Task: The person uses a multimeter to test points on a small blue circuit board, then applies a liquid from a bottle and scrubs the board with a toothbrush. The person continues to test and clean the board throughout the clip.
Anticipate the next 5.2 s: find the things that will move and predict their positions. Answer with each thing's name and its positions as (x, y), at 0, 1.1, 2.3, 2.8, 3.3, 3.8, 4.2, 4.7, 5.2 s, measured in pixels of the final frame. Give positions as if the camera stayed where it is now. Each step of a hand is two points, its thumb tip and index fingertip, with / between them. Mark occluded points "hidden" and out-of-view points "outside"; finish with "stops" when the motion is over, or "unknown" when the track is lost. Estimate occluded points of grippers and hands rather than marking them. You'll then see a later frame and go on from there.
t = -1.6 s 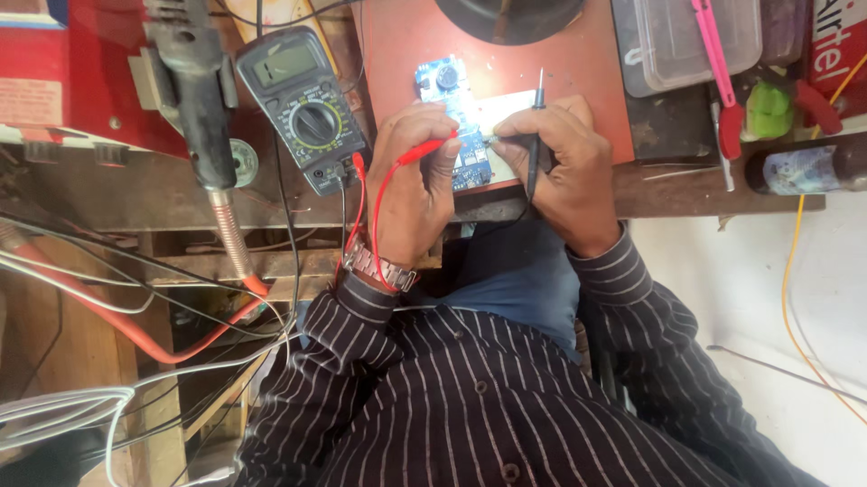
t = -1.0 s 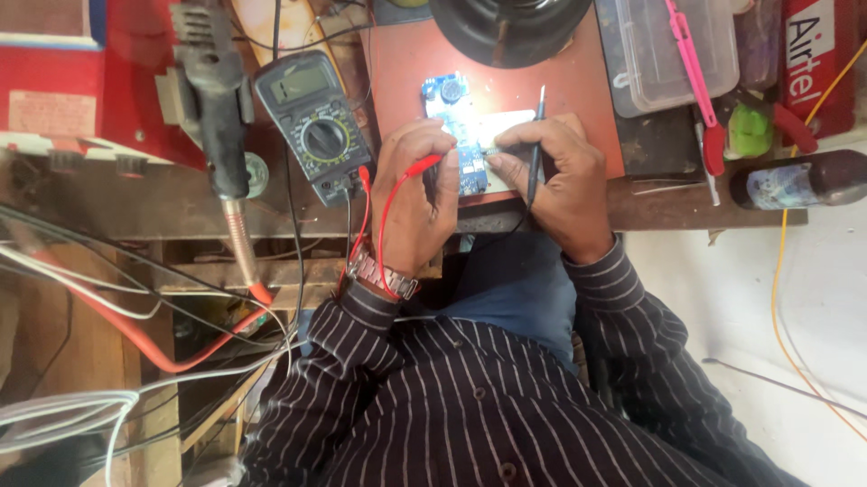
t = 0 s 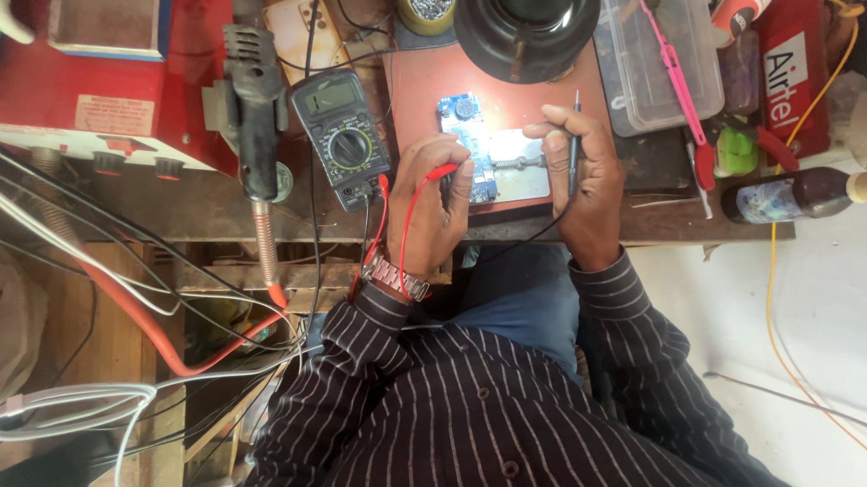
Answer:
red multimeter probe: (443, 172) (453, 181) (459, 197) (460, 196) (457, 198) (457, 200) (456, 200) (455, 211) (456, 213)
black multimeter probe: (573, 152) (551, 163) (541, 173) (545, 172) (545, 184) (547, 188) (537, 162) stops
left hand: (470, 165)/(459, 156) (481, 182)/(471, 167) (479, 192)/(474, 179) (480, 193)/(472, 179) (480, 193)/(471, 180) (478, 193)/(471, 181) (481, 193)/(470, 181) (483, 199)/(475, 186) (479, 200)/(474, 191)
right hand: (552, 135)/(549, 111) (521, 170)/(527, 152) (511, 168)/(515, 164) (514, 169)/(517, 164) (512, 180)/(516, 174) (513, 179)/(517, 172) (505, 177)/(507, 158) (515, 177)/(510, 165) (517, 182)/(509, 164)

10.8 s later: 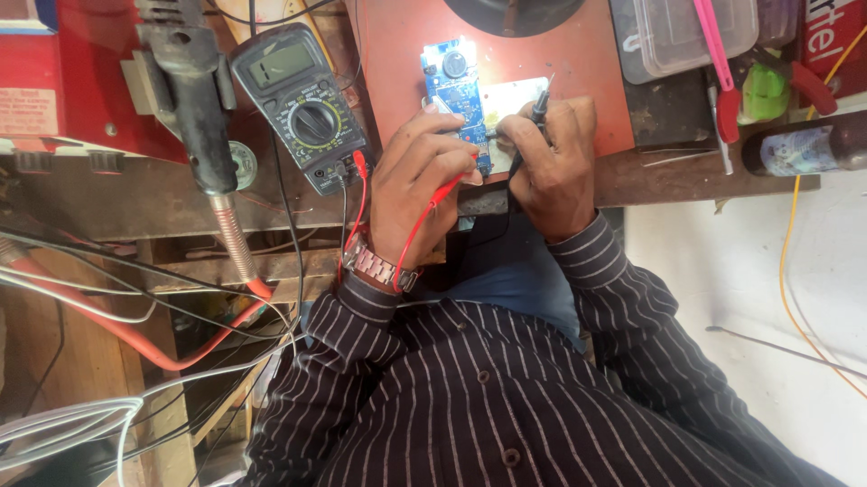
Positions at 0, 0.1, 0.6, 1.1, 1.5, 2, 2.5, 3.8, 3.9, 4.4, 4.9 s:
red multimeter probe: (446, 189) (445, 189) (446, 190) (445, 192) (445, 194) (443, 180) (444, 172) (437, 150) (438, 150) (439, 156) (442, 156)
black multimeter probe: (534, 120) (533, 120) (533, 121) (535, 121) (536, 122) (532, 118) (531, 117) (564, 145) (560, 146) (553, 145) (550, 146)
left hand: (469, 167)/(466, 160) (470, 167)/(465, 163) (468, 168)/(466, 165) (474, 171)/(468, 165) (471, 174)/(467, 168) (470, 165)/(466, 152) (469, 161)/(461, 149) (468, 147)/(460, 132) (470, 146)/(459, 133) (468, 148)/(462, 135) (468, 150)/(461, 139)
right hand: (518, 141)/(505, 124) (520, 143)/(505, 122) (518, 140)/(505, 122) (522, 143)/(506, 122) (521, 146)/(506, 123) (513, 135)/(502, 121) (507, 131)/(501, 122) (526, 143)/(529, 139) (526, 141)/(530, 136) (522, 141)/(525, 139) (518, 142)/(521, 140)

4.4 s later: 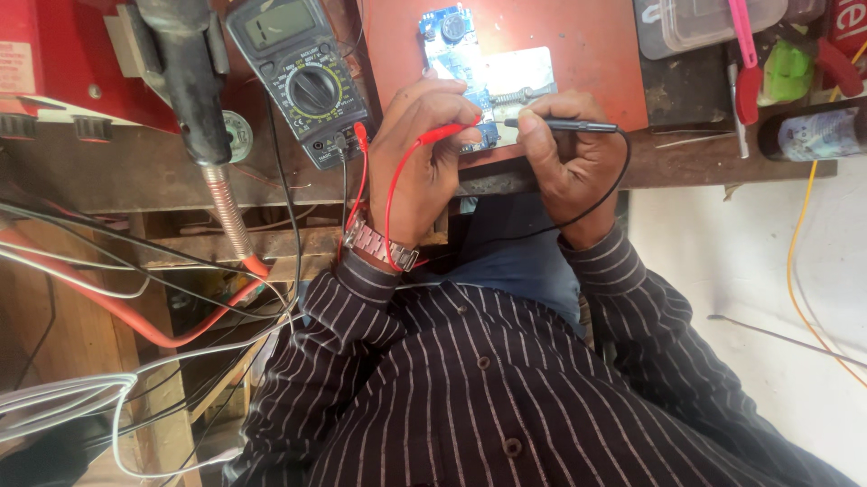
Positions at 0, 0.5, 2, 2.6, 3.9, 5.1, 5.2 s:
black multimeter probe: (562, 124) (559, 125) (561, 125) (561, 125) (559, 136) stops

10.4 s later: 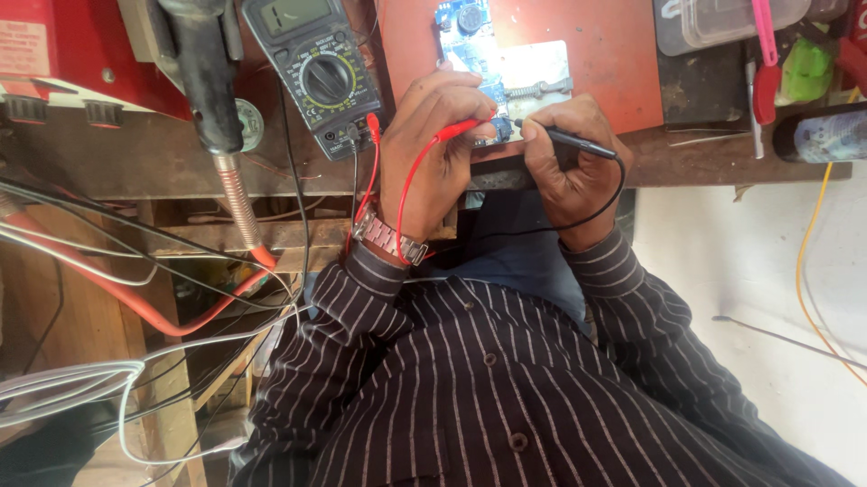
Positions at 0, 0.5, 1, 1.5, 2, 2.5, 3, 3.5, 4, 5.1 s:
black multimeter probe: (568, 139) (566, 137) (565, 135) (566, 135) (566, 134) (573, 102) stops
right hand: (531, 124)/(540, 123) (527, 125)/(536, 120) (526, 121)/(537, 118) (528, 122)/(536, 118) (528, 123)/(536, 119) (538, 95)/(542, 91) stops

